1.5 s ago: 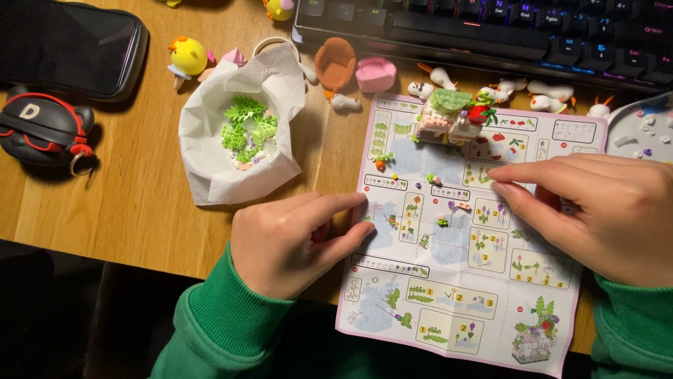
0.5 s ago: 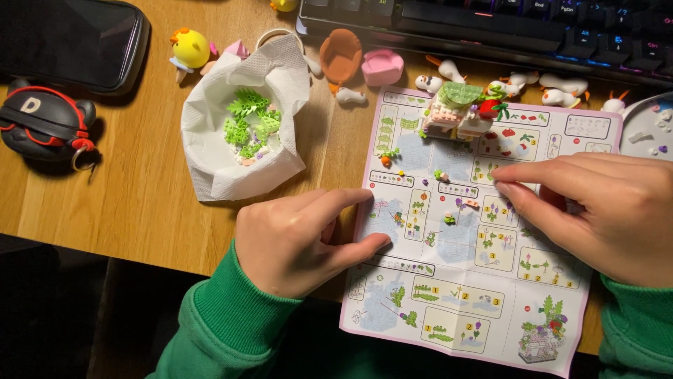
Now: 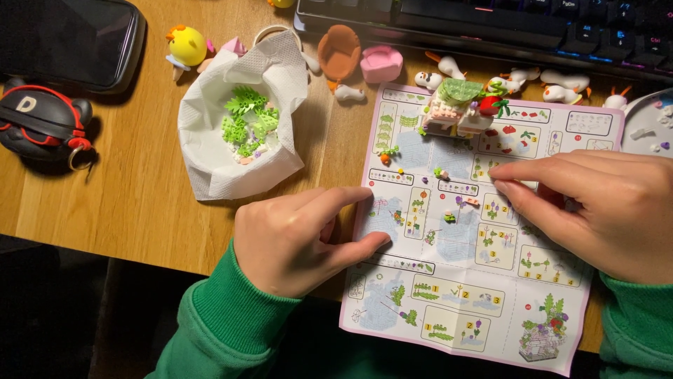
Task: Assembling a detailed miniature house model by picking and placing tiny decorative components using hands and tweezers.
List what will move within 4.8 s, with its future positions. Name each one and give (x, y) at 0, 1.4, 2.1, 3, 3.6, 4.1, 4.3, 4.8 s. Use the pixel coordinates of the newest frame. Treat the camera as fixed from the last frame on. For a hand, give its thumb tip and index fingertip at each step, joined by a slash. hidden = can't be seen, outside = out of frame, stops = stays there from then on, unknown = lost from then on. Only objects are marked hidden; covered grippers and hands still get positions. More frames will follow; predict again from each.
tiny orange and green brick plant: (387, 156) (387, 156) (387, 156) (387, 156) (387, 163) (389, 167) (378, 168) (354, 165)
left hand: (385, 235)/(362, 198) (387, 237)/(355, 199) (366, 166)/(376, 145) (358, 170)/(383, 148) (389, 170)/(374, 161) (383, 178)/(367, 163) (369, 180)/(358, 163) (341, 177)/(351, 148)
right hand: (502, 187)/(496, 173) (500, 187)/(494, 175) (501, 195)/(491, 180) (496, 191)/(489, 179) (502, 186)/(494, 177) outside outside outside

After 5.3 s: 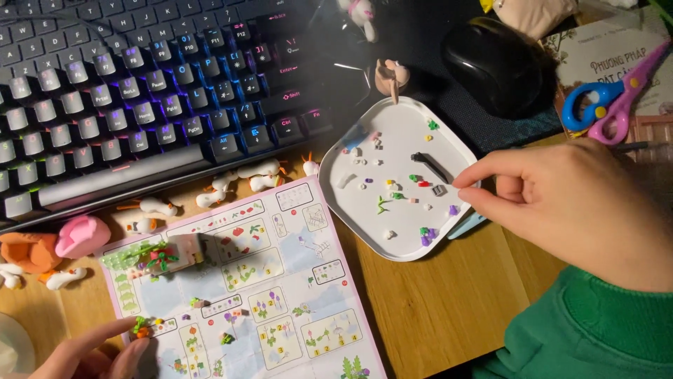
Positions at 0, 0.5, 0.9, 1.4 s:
right hand: (466, 194)/(470, 195) (460, 157)/(457, 149) (455, 140)/(439, 130) (442, 217)/(440, 211)

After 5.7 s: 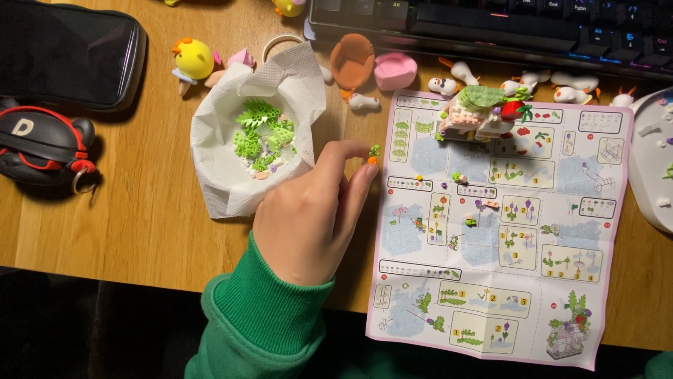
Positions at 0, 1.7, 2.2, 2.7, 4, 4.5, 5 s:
tiny orange and green brick plant: (373, 156) (376, 158) (378, 159) (371, 162) (407, 194) stops
left hand: (368, 170)/(357, 159) (375, 174)/(361, 161) (375, 175)/(363, 162) (369, 181)/(361, 163) (391, 200)/(389, 198) (395, 233)/(398, 211) (297, 198)/(182, 108)

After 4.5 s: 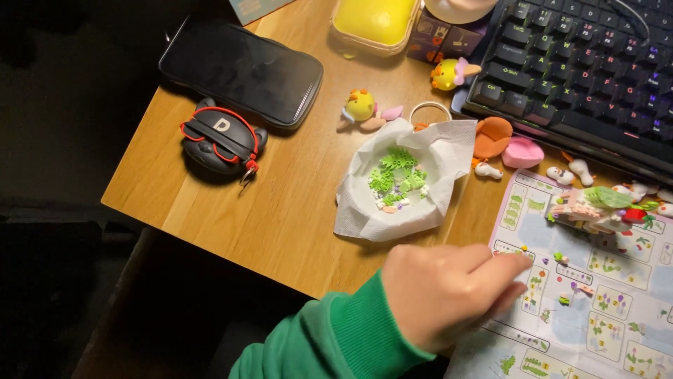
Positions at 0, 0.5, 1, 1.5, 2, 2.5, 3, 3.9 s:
tissue-lined cup of tiny green pieces: (400, 180) (397, 177) (408, 196) (409, 197) (415, 197) (419, 203) (422, 206) (420, 201)
left hand: (520, 285)/(517, 266) (414, 230)/(357, 138) (414, 234)/(374, 155) (417, 239)/(381, 157) (419, 244)/(382, 161) (422, 251)/(384, 164) (423, 256)/(386, 167) (419, 251)/(380, 158)

